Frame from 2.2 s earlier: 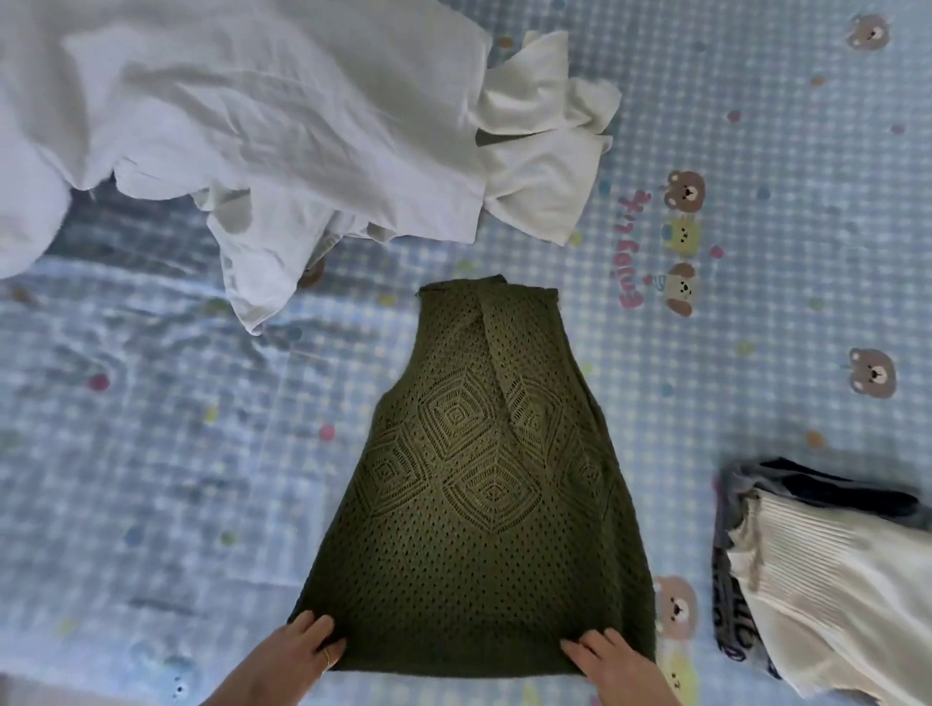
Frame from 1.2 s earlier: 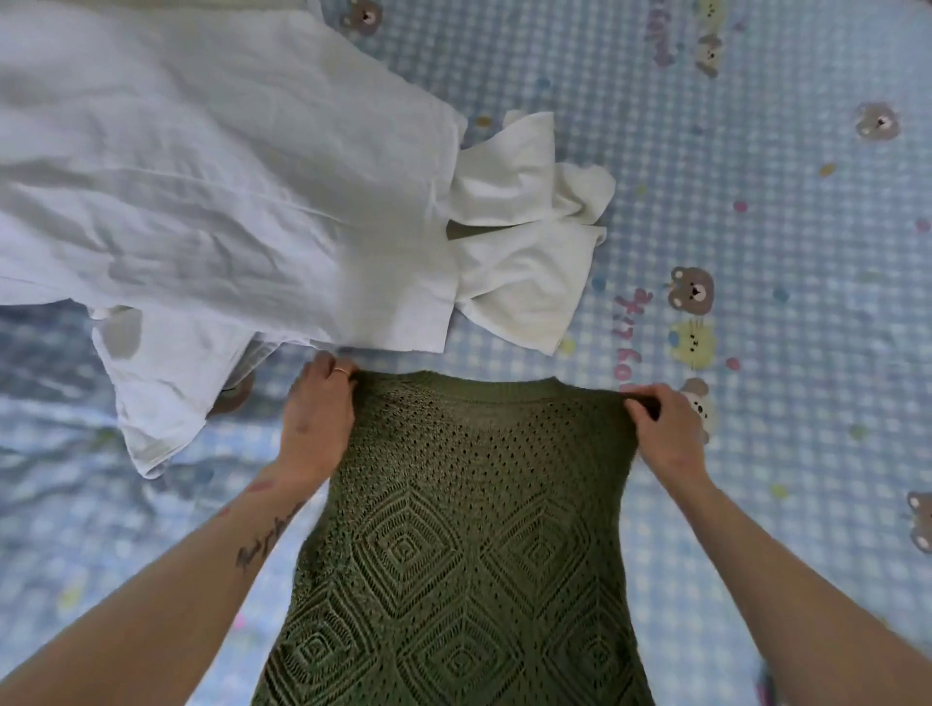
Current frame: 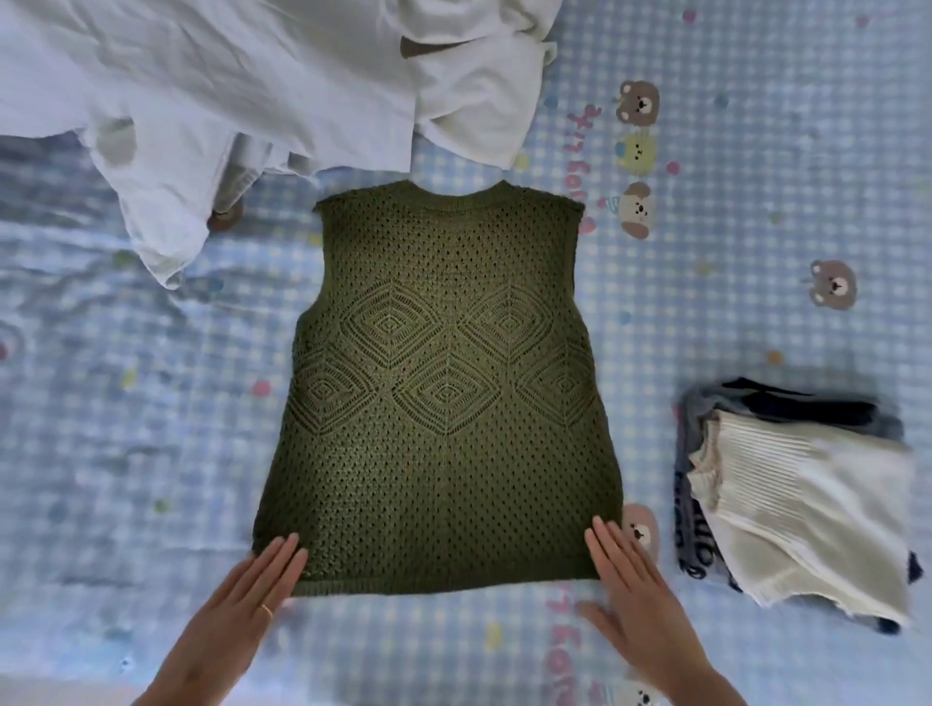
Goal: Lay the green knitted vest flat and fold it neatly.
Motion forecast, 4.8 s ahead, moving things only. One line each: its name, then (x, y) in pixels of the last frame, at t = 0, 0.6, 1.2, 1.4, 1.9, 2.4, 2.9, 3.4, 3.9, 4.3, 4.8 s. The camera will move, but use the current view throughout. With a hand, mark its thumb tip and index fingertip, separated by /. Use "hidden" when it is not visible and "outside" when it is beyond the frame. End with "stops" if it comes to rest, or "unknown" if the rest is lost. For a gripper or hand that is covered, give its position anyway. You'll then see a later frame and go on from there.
green knitted vest: (446, 400) (446, 400) (446, 400) (446, 400) (446, 400) (445, 478) (446, 508) (431, 512) (439, 507) (439, 507) (458, 522)
left hand: (268, 598)/(305, 540) (264, 620)/(299, 554) (336, 394)/(307, 350) (395, 340)/(385, 296) (369, 229)/(370, 212) (317, 480)/(328, 465) (326, 618)/(330, 598) (275, 580)/(255, 564) (367, 480)/(348, 438) (415, 465)/(404, 427) (577, 415)/(614, 412)
right hand: (582, 587)/(593, 537) (623, 598)/(623, 558) (567, 377)/(585, 337) (506, 339)/(510, 295) (543, 227)/(546, 218) (568, 451)/(560, 462) (539, 582)/(540, 591) (296, 409)/(293, 393) (423, 456)/(430, 411) (611, 465)/(644, 430) (569, 570)/(609, 526)

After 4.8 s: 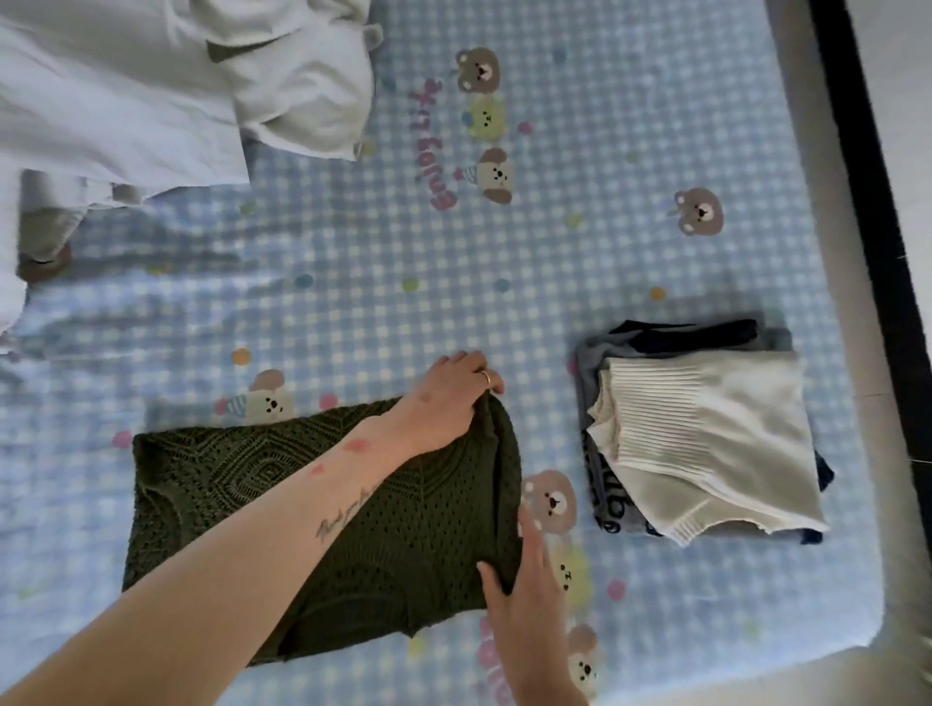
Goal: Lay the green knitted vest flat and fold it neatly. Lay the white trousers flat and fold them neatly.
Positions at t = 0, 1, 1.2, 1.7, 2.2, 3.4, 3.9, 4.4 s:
green knitted vest: (371, 531) (270, 563) (253, 557) (200, 555) (434, 516) (746, 383) stops
left hand: (465, 392)/(504, 382) (199, 592)/(158, 583) (140, 594)/(129, 578) (105, 643)/(80, 642) (280, 594)/(281, 568) (662, 413)/(633, 366) (534, 415)/(506, 385) outside
right hand: (480, 554)/(517, 499) (158, 482)/(154, 440) (155, 455)/(161, 439) (180, 435)/(154, 430) (600, 521)/(588, 492) (713, 396)/(715, 363) (721, 377)/(712, 364) (134, 228)/(144, 176)

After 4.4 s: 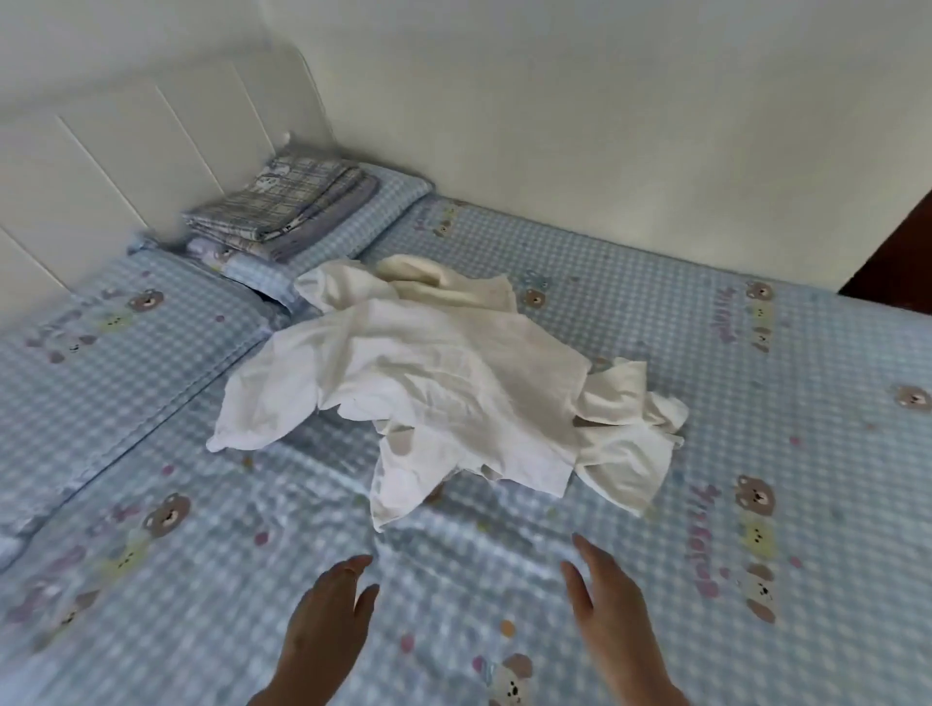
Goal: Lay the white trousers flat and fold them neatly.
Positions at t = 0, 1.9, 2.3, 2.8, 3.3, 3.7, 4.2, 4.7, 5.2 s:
white trousers: (430, 378) (430, 378) (355, 693) (369, 664) (384, 650) (354, 679) (305, 627) (452, 613) outside

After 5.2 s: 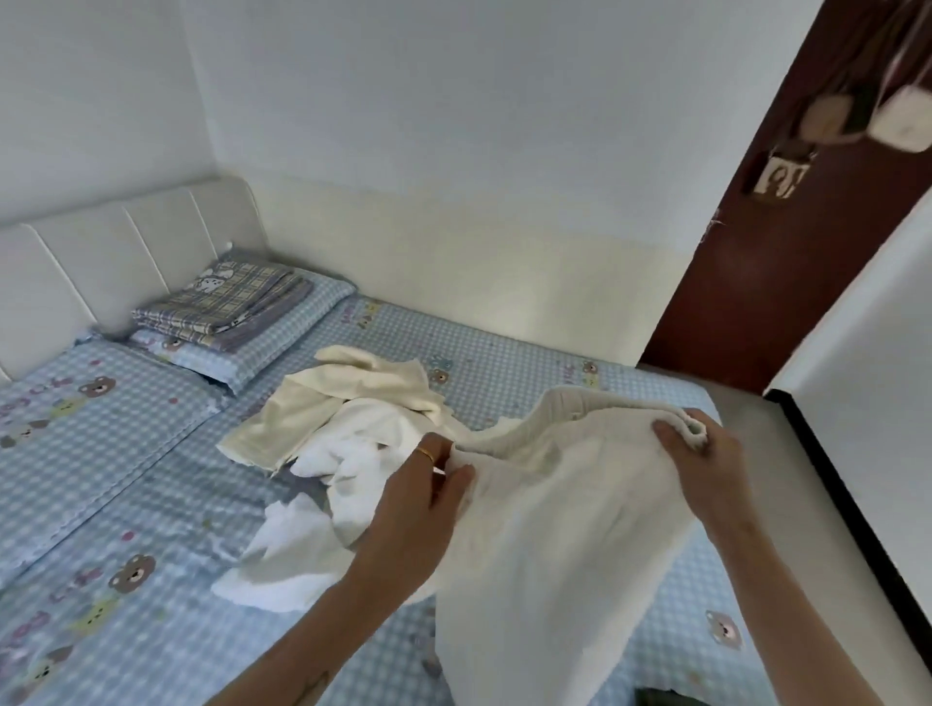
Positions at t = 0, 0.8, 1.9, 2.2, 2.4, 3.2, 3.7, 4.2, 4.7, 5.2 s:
white trousers: (553, 539) (767, 570) (193, 590) (189, 610) (204, 610) (301, 562) (321, 552) (335, 600) (319, 622) (306, 653)
left hand: (465, 465)/(455, 485) (706, 521)/(690, 504) (54, 641)/(58, 653) (60, 630)/(63, 636) (70, 638)/(58, 632) (258, 522)/(273, 507) (348, 620)/(345, 641) outside outside outside
right hand: (657, 420)/(654, 419) (771, 293)/(777, 282) (194, 507)/(197, 485) (190, 517)/(198, 505) (220, 537)/(236, 506) (448, 575)/(451, 567) (458, 612)/(479, 597) outside outside outside

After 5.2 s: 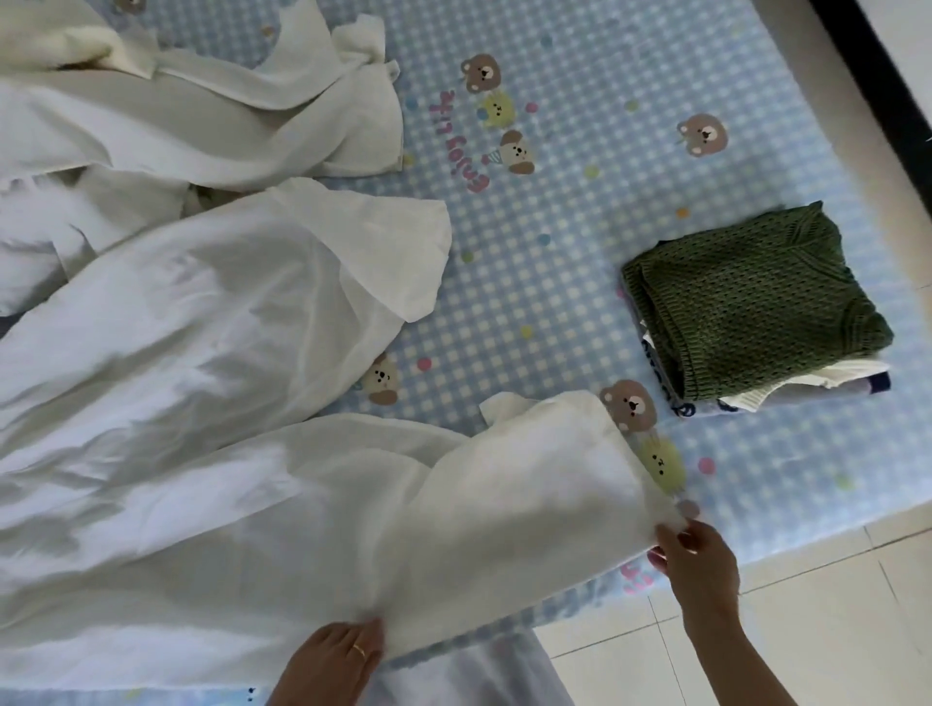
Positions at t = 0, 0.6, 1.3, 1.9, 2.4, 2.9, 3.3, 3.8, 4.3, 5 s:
white trousers: (248, 466) (280, 428) (383, 433) (319, 436) (319, 436) (319, 436) (318, 421) (299, 450) (309, 450) (301, 450)
left hand: (382, 635)/(374, 670) (506, 412)/(501, 411) (560, 290)/(551, 293) (559, 328)/(552, 299) (304, 543)/(275, 506) (128, 432)/(99, 407) (68, 346)/(61, 333) (25, 494)/(48, 459) (351, 481)/(342, 395) (279, 450)/(288, 430)
right hand: (660, 528)/(665, 521) (644, 505)/(644, 509) (668, 490)/(681, 500) (644, 450)/(659, 424) (509, 413)/(516, 378) (334, 271)/(352, 218) (393, 187)/(386, 184) (513, 199)/(479, 174) (572, 324)/(589, 296) (587, 271)/(587, 297)

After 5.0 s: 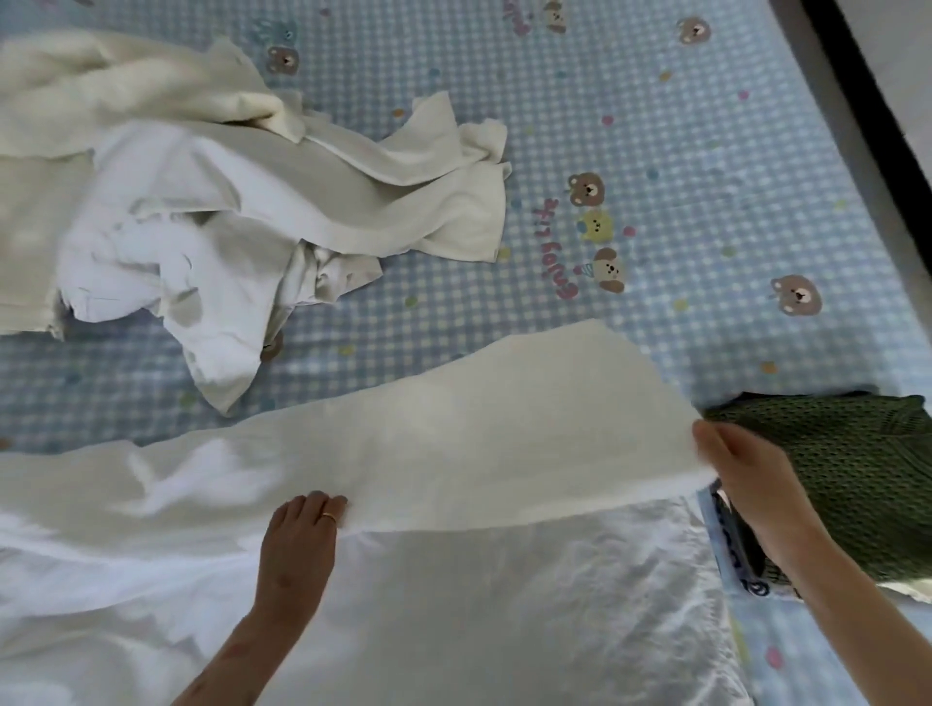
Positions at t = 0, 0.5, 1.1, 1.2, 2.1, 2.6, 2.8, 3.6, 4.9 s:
white trousers: (335, 524) (333, 569) (373, 629) (374, 627) (432, 598) (402, 588) (402, 588) (199, 621) (219, 592)
left hand: (321, 529)/(332, 506) (316, 623)/(349, 601) outside outside/(429, 699) (384, 509)/(379, 470) (284, 628)/(269, 580) (152, 673)/(145, 649) outside (34, 656)/(53, 649)
right hand: (690, 428)/(684, 453) (695, 583)/(702, 597) outside (736, 651)/(755, 640) (664, 424)/(677, 422) (610, 481)/(636, 474) (414, 512)/(431, 474) (2, 547)/(14, 518) (218, 517)/(268, 495)

